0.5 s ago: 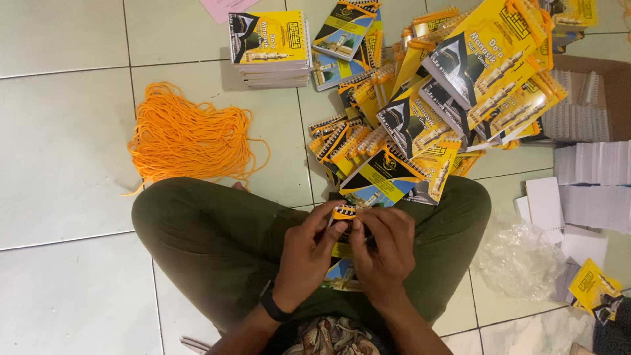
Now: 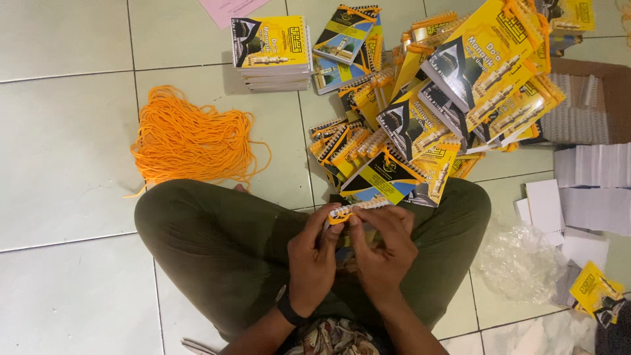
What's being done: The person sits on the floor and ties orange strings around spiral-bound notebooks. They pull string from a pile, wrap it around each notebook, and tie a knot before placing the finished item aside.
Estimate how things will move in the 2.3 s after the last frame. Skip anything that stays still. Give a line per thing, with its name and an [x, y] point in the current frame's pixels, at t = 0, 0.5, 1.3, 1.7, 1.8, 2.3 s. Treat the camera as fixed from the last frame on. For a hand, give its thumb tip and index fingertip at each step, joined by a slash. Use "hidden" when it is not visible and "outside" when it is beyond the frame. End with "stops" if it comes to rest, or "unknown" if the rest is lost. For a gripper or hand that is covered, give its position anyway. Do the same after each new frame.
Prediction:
small spiral-bound notebook with orange string: [350, 232] [352, 219] [348, 232] [352, 240] [351, 238] [352, 216]
right hand: [354, 216]/[356, 211] [353, 221]/[351, 217] [355, 226]/[354, 214] [361, 239]/[351, 239] [364, 242]/[348, 240] [335, 231]/[338, 229]

